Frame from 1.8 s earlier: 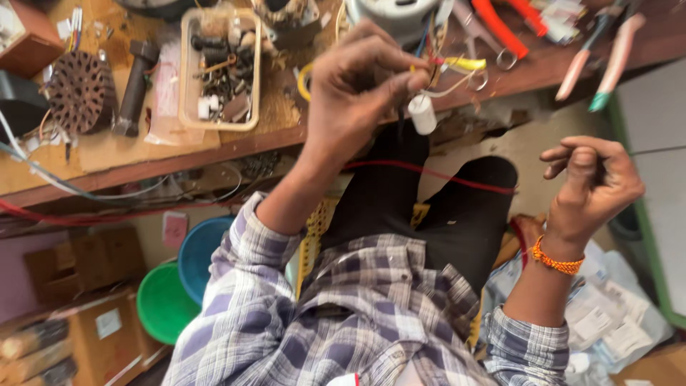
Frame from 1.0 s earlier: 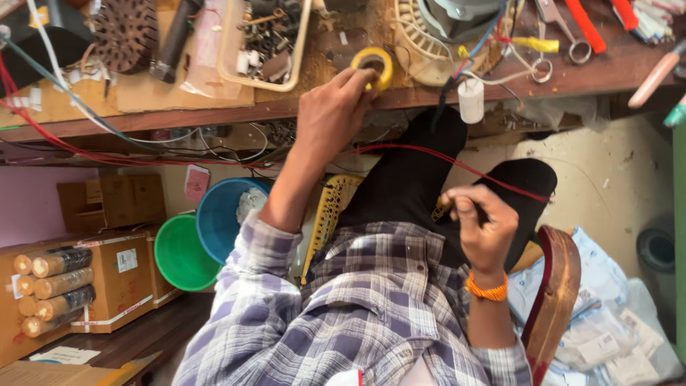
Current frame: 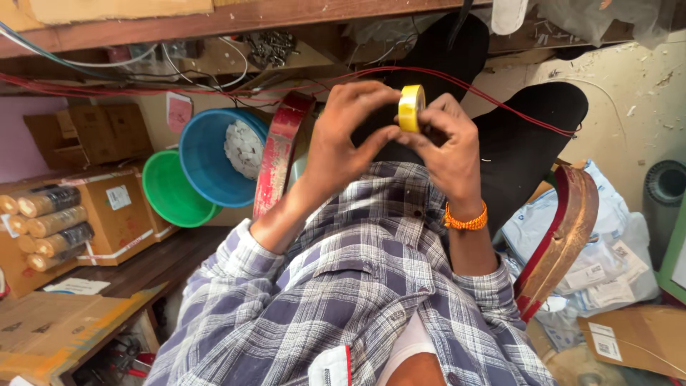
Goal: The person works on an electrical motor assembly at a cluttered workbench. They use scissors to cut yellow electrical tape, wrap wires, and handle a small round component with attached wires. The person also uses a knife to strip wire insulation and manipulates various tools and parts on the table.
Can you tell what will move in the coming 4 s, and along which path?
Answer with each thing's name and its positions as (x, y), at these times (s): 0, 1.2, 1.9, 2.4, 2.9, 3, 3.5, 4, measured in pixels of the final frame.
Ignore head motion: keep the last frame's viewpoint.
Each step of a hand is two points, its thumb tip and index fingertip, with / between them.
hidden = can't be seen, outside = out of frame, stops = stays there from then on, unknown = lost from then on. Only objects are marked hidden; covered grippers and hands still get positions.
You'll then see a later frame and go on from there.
yellow electrical tape roll: (412, 109) (431, 96) outside outside outside outside hidden hidden
motor lead wires with white capacitor: (508, 9) (508, 9) (508, 9) outside outside outside outside outside
left hand: (396, 130)/(396, 92) (415, 107)/(419, 88) (553, 52)/(547, 6) outside outside outside outside outside
right hand: (395, 136)/(405, 119) (395, 122)/(406, 114) outside/(673, 0) outside outside outside outside outside

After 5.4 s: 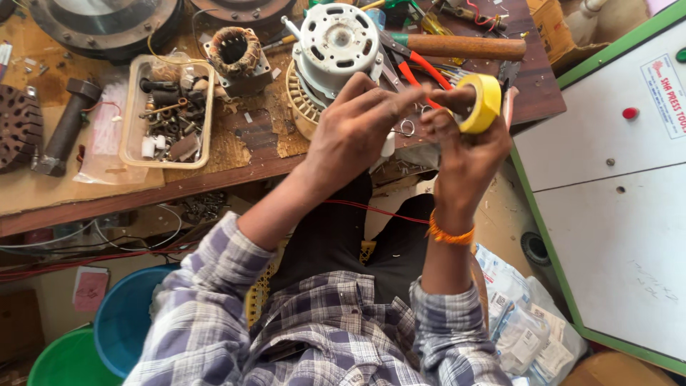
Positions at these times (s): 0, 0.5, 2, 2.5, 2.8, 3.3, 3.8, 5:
yellow electrical tape roll: (478, 103) (465, 101) (483, 87) (472, 86) (428, 95) (499, 60) (460, 90) (451, 91)
motor lead wires with white capacitor: (399, 112) (398, 118) (416, 117) (397, 102) (383, 113) (377, 102) (370, 108) (382, 107)
left hand: (402, 112)/(427, 77) (386, 118)/(421, 70) (414, 123)/(424, 83) (382, 109)/(396, 84) (382, 106)/(392, 96) (398, 77)/(403, 63) (381, 120)/(403, 91) (391, 108)/(390, 99)
right hand: (439, 109)/(454, 95) (419, 114)/(438, 93) (434, 99)/(464, 72) (423, 91)/(441, 92) (407, 103)/(415, 102) (510, 90)/(512, 52) (440, 108)/(455, 76) (404, 96)/(436, 65)

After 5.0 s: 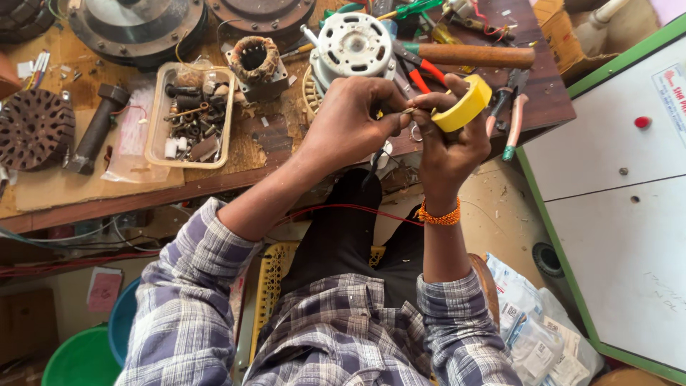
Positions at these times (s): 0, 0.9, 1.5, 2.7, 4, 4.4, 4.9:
yellow electrical tape roll: (463, 104) (464, 94) (470, 92) (453, 86) (459, 113) (550, 47) (471, 95)
motor lead wires with white capacitor: (394, 118) (397, 113) (394, 117) (384, 107) (388, 109) (385, 107) (389, 113)
left hand: (404, 119)/(403, 110) (408, 108)/(411, 97) (395, 114)/(395, 104) (389, 105)/(379, 97) (388, 107)/(397, 91) (405, 102)/(408, 85) (397, 109)/(405, 96)
right hand: (417, 108)/(449, 79) (422, 102)/(451, 70) (417, 106)/(453, 71) (408, 98)/(434, 58) (438, 120)/(430, 105) (572, 70)/(546, 51) (467, 108)/(464, 113)

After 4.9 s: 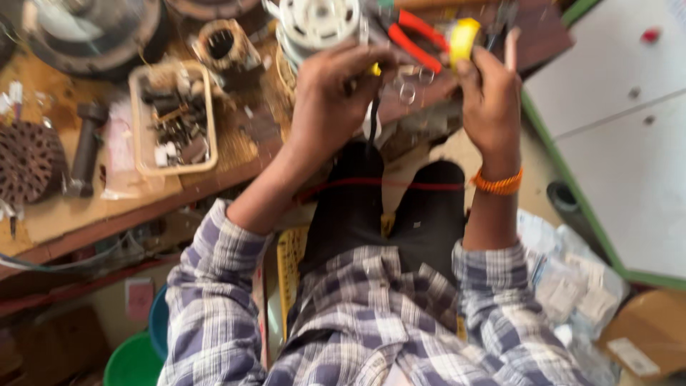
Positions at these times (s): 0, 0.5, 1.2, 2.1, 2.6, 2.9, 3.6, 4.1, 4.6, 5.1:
yellow electrical tape roll: (462, 43) (403, 52) (420, 101) (411, 93) (398, 51) (401, 90) (394, 70) (410, 42) (411, 89) (387, 54)
motor lead wires with white capacitor: (379, 79) (376, 82) (395, 84) (384, 83) (374, 82) (376, 84) (365, 79) (381, 83) (374, 79) (366, 89)
left hand: (387, 74)/(393, 58) (378, 74)/outside (392, 79)/(397, 64) (381, 81)/(395, 54) (385, 84)/(379, 67) (372, 79)/(385, 56) (367, 71)/(372, 46) (378, 82)/(385, 58) (376, 66)/(384, 47) (379, 72)/(371, 60)
right hand: (460, 58)/(458, 63) (410, 77)/(406, 64) (423, 139)/(431, 107) (423, 110)/(442, 57) (392, 74)/(410, 12) (401, 116)/(411, 58) (387, 110)/(398, 38) (411, 67)/(416, 8) (418, 117)/(437, 58) (399, 81)/(406, 11)

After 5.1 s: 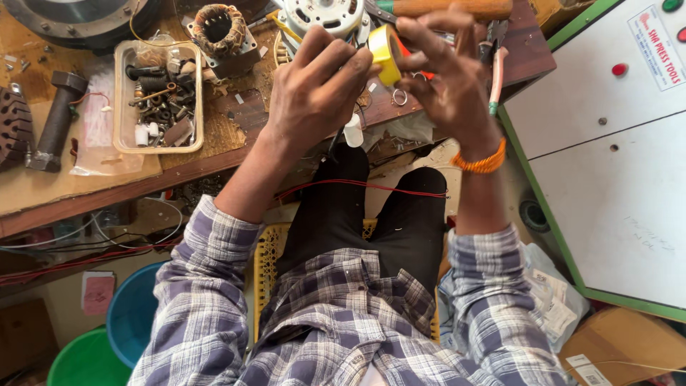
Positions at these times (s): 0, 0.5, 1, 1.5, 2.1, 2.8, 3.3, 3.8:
yellow electrical tape roll: (386, 56) (405, 56) (375, 64) (358, 87) (381, 103) (369, 110) (374, 91) (379, 74)
steel scissors: (396, 77) (396, 77) (395, 76) (395, 76) (428, 95) (450, 124) (444, 59) (498, 65)
motor lead wires with white capacitor: (362, 88) (367, 91) (355, 76) (344, 95) (352, 86) (359, 104) (355, 89) (351, 74)
left hand: (377, 73)/(370, 60) (370, 92)/(384, 63) (357, 32)/(359, 11) (330, 58)/(326, 54) (357, 85)/(356, 75) (353, 87)/(367, 84) unknown
right hand: (395, 84)/(408, 15) (401, 78)/(418, 19) (372, 105)/(413, 23) (396, 92)/(412, 63) (424, 135)/(439, 99) (476, 162)/(477, 121) (494, 113)/(482, 87) (570, 119)/(564, 92)

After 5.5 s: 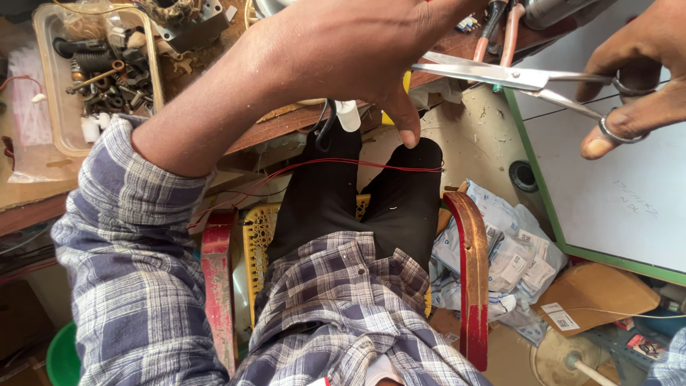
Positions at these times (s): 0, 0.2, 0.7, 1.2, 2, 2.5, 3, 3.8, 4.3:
yellow electrical tape roll: (399, 94) (393, 104) (420, 71) (212, 64) (213, 95) (214, 109) stops
steel scissors: (514, 76) (503, 84) (541, 48) (421, 60) (381, 51) stops
motor lead wires with white capacitor: (344, 107) (344, 107) (344, 107) (344, 107) (348, 65) (314, 62) (278, 81) stops
left hand: (401, 128)/outside (397, 129)/outside (429, 125)/(475, 7) (234, 125)/(145, 12) (361, 58)/(341, 19) (279, 25)/outside (255, 140)/(251, 137) (436, 235)/(441, 218) (432, 233)/(437, 215)
right hand: (603, 151)/(598, 100) (590, 156)/(593, 109) (567, 133)/(583, 94) (441, 91)/(458, 67) (425, 157)/(419, 150) (423, 176)/(417, 172) (409, 191)/(406, 182) (419, 207)/(409, 187) (420, 207)/(407, 185)

